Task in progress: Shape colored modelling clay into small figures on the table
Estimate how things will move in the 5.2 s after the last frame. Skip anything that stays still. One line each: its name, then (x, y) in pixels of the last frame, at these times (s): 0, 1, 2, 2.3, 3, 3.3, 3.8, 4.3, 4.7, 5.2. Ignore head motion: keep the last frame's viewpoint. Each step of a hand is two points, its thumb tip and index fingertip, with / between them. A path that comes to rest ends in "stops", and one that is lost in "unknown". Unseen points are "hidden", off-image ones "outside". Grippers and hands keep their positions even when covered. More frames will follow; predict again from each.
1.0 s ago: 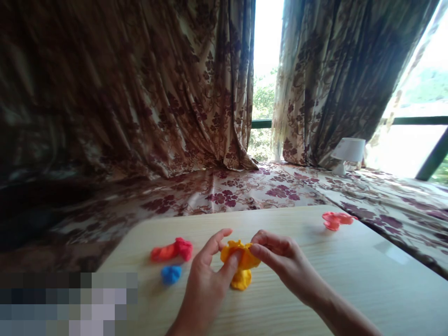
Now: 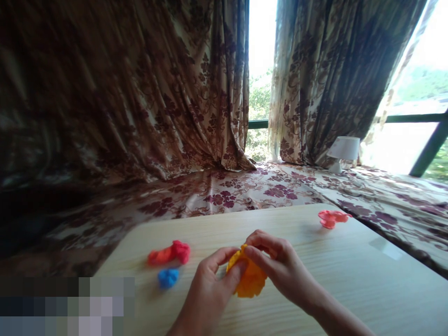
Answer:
flat yellow clay disc: (247, 273) (242, 283) (239, 279) (244, 280) (242, 279) (238, 272) (246, 280) (243, 274) (248, 271) (249, 283)
left hand: (247, 262)/(248, 250) (249, 265)/(256, 260) (248, 269)/(251, 272) (245, 266)/(250, 268) (241, 263)/(248, 258) (237, 260)/(243, 259) (244, 263)/(250, 268) (240, 261)/(246, 259) (231, 256)/(238, 252) (236, 259)/(242, 263)
right hand: (244, 248)/(245, 262) (243, 252)/(249, 268) (238, 259)/(246, 274) (253, 239)/(247, 256) (248, 247)/(252, 267) (249, 246)/(253, 258) (249, 243)/(247, 255) (249, 244)/(250, 257) (247, 246)/(248, 259) (244, 252)/(246, 262)

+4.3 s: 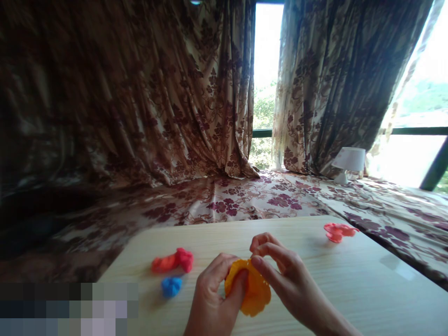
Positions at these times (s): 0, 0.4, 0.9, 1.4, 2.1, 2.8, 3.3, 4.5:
flat yellow clay disc: (249, 287) (254, 283) (255, 296) (247, 279) (250, 285) (251, 289) (252, 282) (249, 283)
left hand: (246, 273)/(252, 271) (237, 267)/(244, 263) (241, 270)/(248, 275) (233, 263)/(235, 263) (239, 267)/(246, 262) (241, 267)/(245, 257) (238, 265)/(240, 262) (242, 268)/(246, 264)
right hand: (255, 256)/(256, 269) (253, 258)/(254, 270) (250, 263)/(251, 274) (254, 257)/(253, 267) (250, 260)/(250, 274) (249, 265)/(249, 278) (254, 255)/(256, 270) (257, 253)/(262, 276)

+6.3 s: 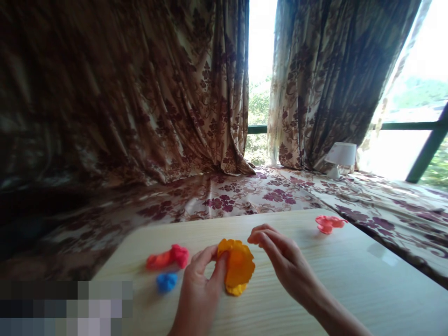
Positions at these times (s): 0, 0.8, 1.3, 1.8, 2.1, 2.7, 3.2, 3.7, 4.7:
flat yellow clay disc: (236, 262) (228, 248) (238, 245) (237, 248) (236, 251) (233, 240) (229, 254) (236, 270) (242, 275)
left hand: (228, 253)/(228, 250) (226, 246)/(225, 242) (227, 250)/(228, 249) (223, 245)/(223, 247) (221, 245)/(222, 247) (213, 235)/(236, 257) (221, 255)/(230, 246) (237, 260)/(246, 256) (244, 268)/(253, 268)
right hand: (257, 235)/(252, 252) (245, 251)/(249, 259) (248, 239)/(254, 256) (248, 242)/(252, 257) (248, 244)/(253, 261) (251, 259)/(242, 262) (247, 241)/(237, 235) (241, 250)/(237, 262) (244, 246)/(250, 268)

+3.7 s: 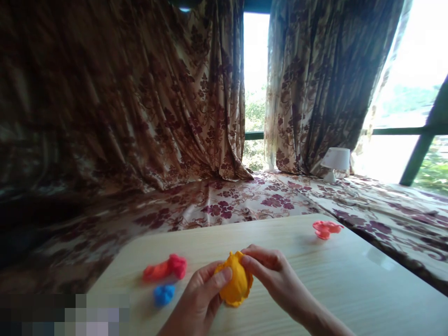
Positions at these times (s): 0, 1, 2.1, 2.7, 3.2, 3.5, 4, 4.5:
flat yellow clay disc: (234, 279) (241, 285) (244, 296) (244, 284) (244, 284) (246, 286) (242, 278) (242, 281)
left hand: (235, 268)/(244, 264) (242, 277)/(251, 277) (252, 289)/(259, 293) (242, 276)/(253, 278) (236, 268)/(250, 276) (245, 274)/(253, 283) (236, 268)/(247, 272) (242, 273)/(249, 276)
right hand: (239, 258)/(235, 271) (242, 254)/(248, 277) (237, 262)/(249, 287) (243, 255)/(242, 274) (246, 250)/(241, 269) (242, 256)/(246, 281) (246, 248)/(245, 271) (246, 251)/(248, 271)

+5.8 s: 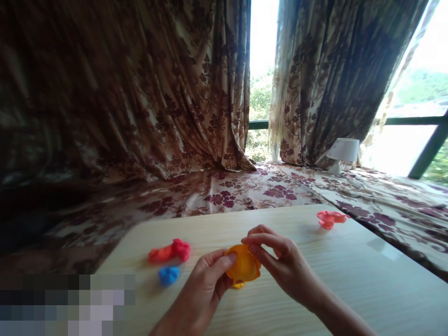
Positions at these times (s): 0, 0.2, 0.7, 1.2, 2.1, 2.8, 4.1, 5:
flat yellow clay disc: (243, 263) (239, 258) (245, 266) (238, 254) (240, 259) (240, 258) (236, 255) (247, 238)
left hand: (237, 250)/(246, 250) (233, 248)/(240, 248) (243, 254)/(253, 256) (233, 244)/(239, 242) (236, 249)/(243, 246) (232, 247)/(241, 246) (224, 242)/(228, 236) (235, 257)/(242, 249)
right hand: (250, 243)/(241, 243) (250, 240)/(244, 240) (250, 240)/(243, 244) (249, 239)/(242, 242) (248, 244)/(245, 253) (246, 247)/(248, 259) (249, 239)/(242, 227) (257, 227)/(244, 222)

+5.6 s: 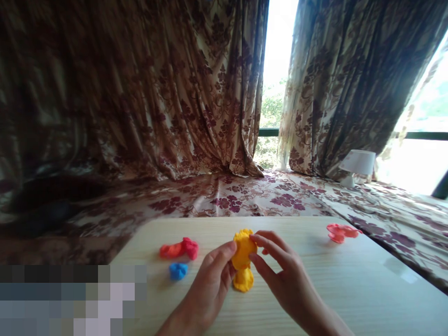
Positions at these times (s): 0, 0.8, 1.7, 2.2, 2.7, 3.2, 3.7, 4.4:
flat yellow clay disc: (244, 249) (248, 260) (242, 261) (245, 258) (247, 254) (244, 255) (246, 254) (247, 251)
left hand: (236, 244)/(247, 239) (241, 246)/(251, 249) (240, 247)/(246, 248) (240, 252)/(245, 249) (242, 253)/(247, 247) (237, 245)/(245, 245) (242, 250)/(242, 242) (244, 253)/(246, 243)
right hand: (253, 255)/(246, 238) (250, 259)/(241, 247) (249, 270)/(235, 248) (252, 262)/(234, 250) (252, 257)/(239, 245) (248, 261)/(238, 245) (251, 257)/(239, 244) (251, 258)/(239, 243)

